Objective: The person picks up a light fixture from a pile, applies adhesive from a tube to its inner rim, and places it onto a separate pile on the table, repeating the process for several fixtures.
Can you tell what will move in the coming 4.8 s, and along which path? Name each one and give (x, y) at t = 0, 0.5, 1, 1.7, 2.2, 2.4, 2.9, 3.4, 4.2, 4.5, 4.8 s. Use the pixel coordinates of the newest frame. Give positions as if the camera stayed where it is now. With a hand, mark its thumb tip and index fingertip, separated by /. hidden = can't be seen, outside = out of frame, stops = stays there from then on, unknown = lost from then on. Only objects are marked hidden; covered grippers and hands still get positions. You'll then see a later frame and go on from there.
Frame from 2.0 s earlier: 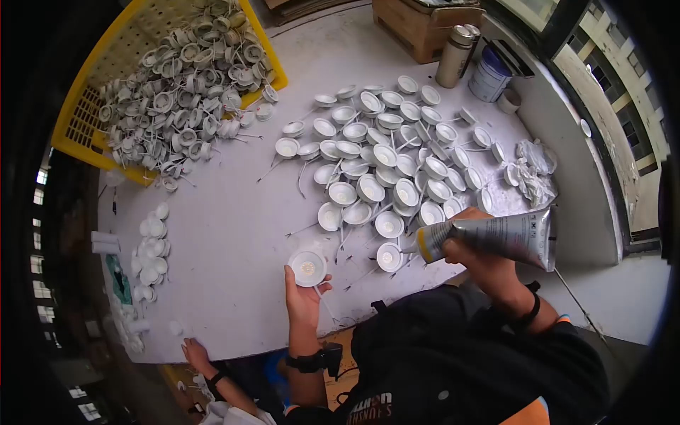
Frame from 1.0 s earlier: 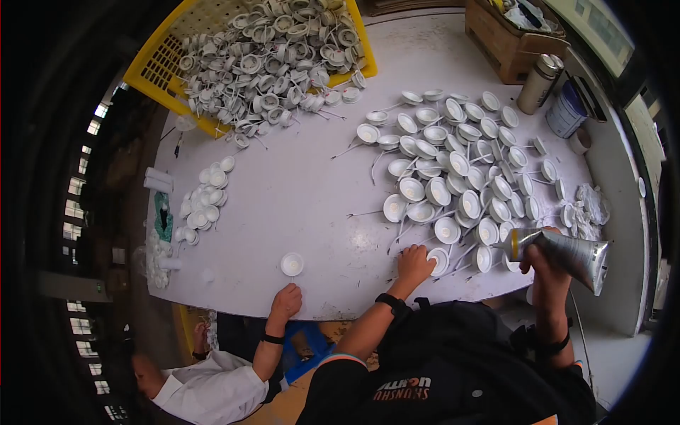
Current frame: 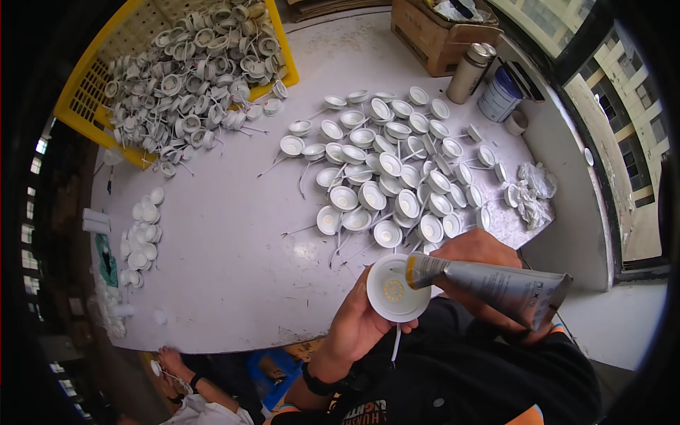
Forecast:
silver adhesive tube: (483, 286) (480, 289) (476, 296) (486, 296) (465, 269) (479, 259) (478, 251) (484, 234) (483, 247) (483, 268) (481, 272)
white round light fixture: (398, 288) (401, 294) (401, 293) (394, 283) (397, 277) (382, 277) (268, 275) (246, 270) hidden hidden hidden
white round light fixture: (329, 220) (329, 220) (329, 220) (329, 220) (329, 220) (329, 220) (329, 220) (329, 218) (335, 243) (378, 266) (389, 273)
left hand: (356, 279)/(394, 265) (362, 285)/(398, 269) (361, 286)/(398, 269) (350, 284)/(377, 260) (356, 273)/(391, 259) (341, 271)/(381, 259) (253, 270)/(268, 271) (323, 219)/(314, 212) (306, 242)/(336, 238) (341, 267)/(367, 248) (357, 272)/(381, 252)
right hand: (436, 289)/(435, 271) (432, 288)/(434, 266) (432, 289)/(433, 260) (453, 305)/(441, 283) (417, 273)/(416, 260) (426, 268)/(429, 256) (435, 258)/(443, 247) (443, 240)/(449, 230) (434, 253)/(437, 242) (427, 264)/(433, 262) (428, 271)/(426, 259)

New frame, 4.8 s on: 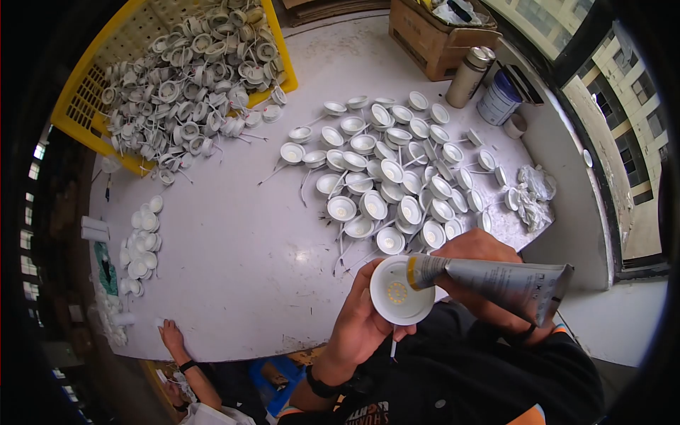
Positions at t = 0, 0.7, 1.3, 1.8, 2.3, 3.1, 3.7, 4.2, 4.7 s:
silver adhesive tube: (489, 283) (481, 290) (490, 304) (472, 267) (471, 244) (454, 181) (479, 199) (498, 239) (489, 256)
white round light fixture: (402, 289) (405, 288) (419, 282) (421, 276) (261, 269) (224, 227) hidden hidden hidden
white round light fixture: (292, 152) (292, 152) (292, 152) (292, 152) (292, 152) (293, 152) (287, 196) (377, 262) (400, 258)
left hand: (366, 285)/(388, 263) (366, 287)/(391, 263) (360, 290)/(371, 261) (356, 281)/(379, 257) (256, 263)/(265, 264) (293, 157)/(280, 163) (276, 200)/(294, 197) (338, 257)/(378, 242) (364, 268)/(391, 240)
right hand: (437, 283)/(435, 271) (433, 287)/(434, 261) (460, 308)/(450, 282) (422, 275)/(420, 262) (428, 253)/(434, 242) (422, 188)/(427, 186) (437, 206)/(440, 199) (440, 246)/(446, 233) (437, 257)/(435, 242)

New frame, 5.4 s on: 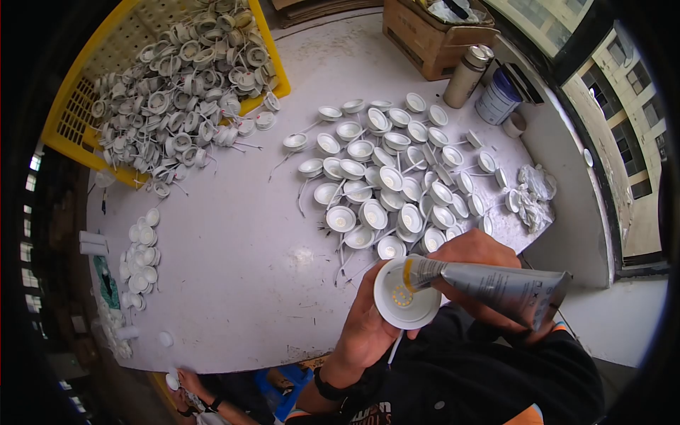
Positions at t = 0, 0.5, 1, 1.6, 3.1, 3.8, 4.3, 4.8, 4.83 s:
silver adhesive tube: (487, 287) (485, 295) (487, 302) (480, 275) (459, 200) (486, 226) (491, 272) (483, 277) (483, 277)
white round light fixture: (407, 292) (409, 291) (401, 294) (402, 285) (239, 242) hidden hidden hidden hidden
white round light fixture: (310, 167) (310, 167) (310, 167) (310, 167) (310, 163) (316, 207) (397, 283) (400, 288) (400, 288)
left hand: (371, 301)/(397, 263) (367, 306)/(391, 262) (378, 314)/(375, 262) (369, 302)/(381, 256) (304, 168)/(298, 179) (290, 219)/(317, 215) (353, 280)/(386, 258) (358, 286)/(394, 262) (358, 287)/(394, 262)
right hand: (438, 287)/(429, 270) (446, 287)/(443, 252) (460, 297)/(452, 265) (431, 297)/(428, 278) (422, 208)/(427, 207) (439, 233)/(444, 221) (437, 272)/(438, 264) (434, 275)/(432, 262) (434, 276)/(432, 262)

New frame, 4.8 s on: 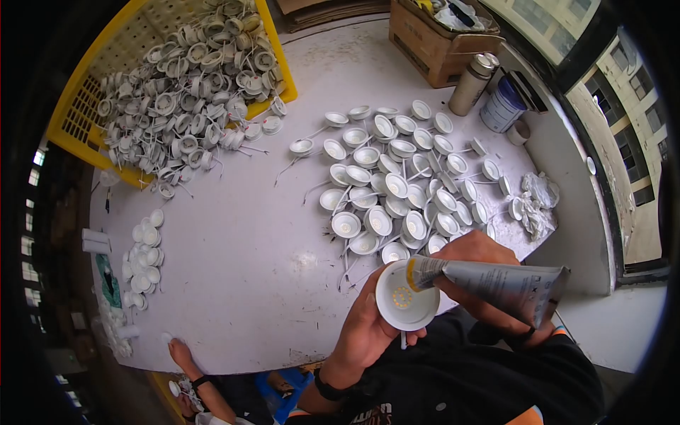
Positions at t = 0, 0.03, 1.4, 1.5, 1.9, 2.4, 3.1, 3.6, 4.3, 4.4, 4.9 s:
silver adhesive tube: (487, 284) (486, 284) (473, 271) (475, 271) (484, 252) (469, 218) (466, 182) (487, 231) (484, 268) (481, 269) (478, 270)
white round light fixture: (407, 294) (407, 294) (430, 280) (428, 282) (301, 283) (224, 261) (234, 246) hidden hidden hidden hidden
white round light fixture: (302, 147) (302, 147) (302, 147) (302, 147) (302, 147) (302, 147) (288, 162) (341, 246) (398, 281) stops
left hand: (364, 291)/(399, 269) (365, 292)/(399, 269) (361, 282)/(393, 258) (360, 280)/(392, 259) (277, 270)/(309, 261) (244, 260)/(230, 260) (284, 166)/(280, 172) (292, 250)/(327, 233) (358, 283)/(390, 260) stops
right hand: (439, 282)/(437, 269) (439, 282)/(437, 269) (426, 273)/(426, 264) (428, 270)/(429, 258) (436, 264)/(440, 253) (429, 226)/(433, 223) (432, 187)/(434, 185) (442, 242)/(442, 227) (433, 268)/(431, 256) stops

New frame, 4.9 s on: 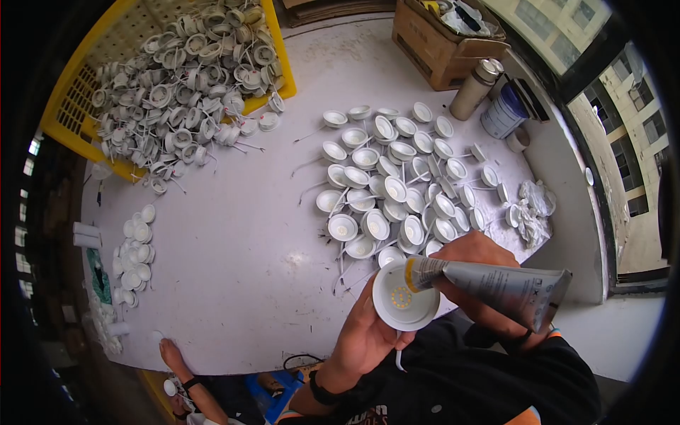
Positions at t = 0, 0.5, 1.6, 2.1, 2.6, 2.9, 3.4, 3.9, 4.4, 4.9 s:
silver adhesive tube: (486, 287) (484, 294) (468, 281) (502, 294) (521, 301) (548, 277) (568, 226) (558, 199) (559, 208) (562, 236)
white round light fixture: (406, 295) (404, 294) (401, 286) (321, 295) (244, 310) (259, 331) (259, 331) hidden hidden hidden
white round light fixture: (376, 224) (376, 224) (376, 224) (376, 224) (376, 224) (376, 224) (376, 224) (374, 225) (386, 250) (485, 265)
left hand: (364, 298)/(394, 271) (359, 296)/(393, 271) (361, 293)/(389, 267) (287, 290)/(322, 277) (245, 300)/(246, 294) outside (495, 290)/(495, 286) (367, 226)/(354, 225) (384, 245)/(382, 241) (452, 262)/(475, 245)
right hand: (436, 283)/(438, 271) (439, 288)/(439, 260) (423, 282)/(420, 271) (457, 304)/(461, 284) (492, 304)/(485, 301) (528, 278)/(519, 273) (554, 228)/(548, 224) (542, 200)/(535, 199) (540, 213)/(535, 209) (531, 244)/(531, 233)

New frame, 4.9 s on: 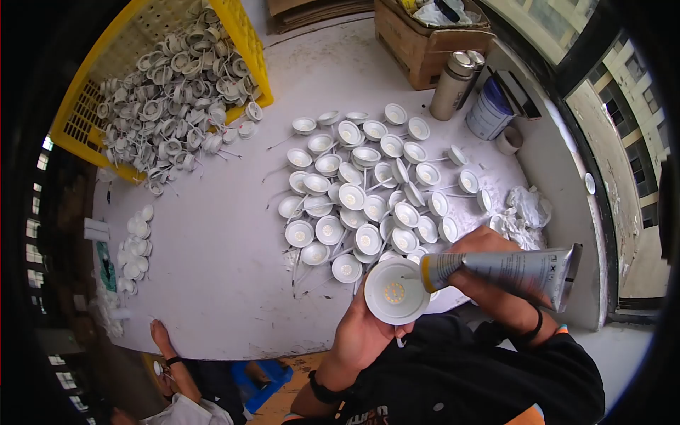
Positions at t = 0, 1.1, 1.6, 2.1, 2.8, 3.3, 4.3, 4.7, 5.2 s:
silver adhesive tube: (499, 271) (490, 296) (495, 313) (472, 290) (494, 259) (475, 245) (497, 263) (487, 282) (478, 285)
white round light fixture: (397, 291) (413, 300) (393, 292) (398, 289) (262, 291) (242, 297) hidden hidden hidden
white round light fixture: (300, 233) (300, 233) (300, 233) (300, 233) (300, 233) (300, 233) (332, 279) (394, 293) (400, 297)
left hand: (355, 283)/(393, 266) (371, 291)/(405, 275) (353, 296)/(376, 267) (356, 286)/(387, 266) (247, 289)/(264, 283) (257, 265)/(249, 264) (301, 275)/(332, 254) (353, 286)/(384, 266) (360, 290)/(392, 271)
right hand: (449, 277)/(448, 263) (441, 296)/(445, 270) (463, 308)/(451, 281) (424, 298)/(423, 287) (447, 274)/(450, 259) (434, 258)/(438, 244) (447, 274)/(448, 257) (436, 287)/(433, 273) (426, 289)/(422, 274)

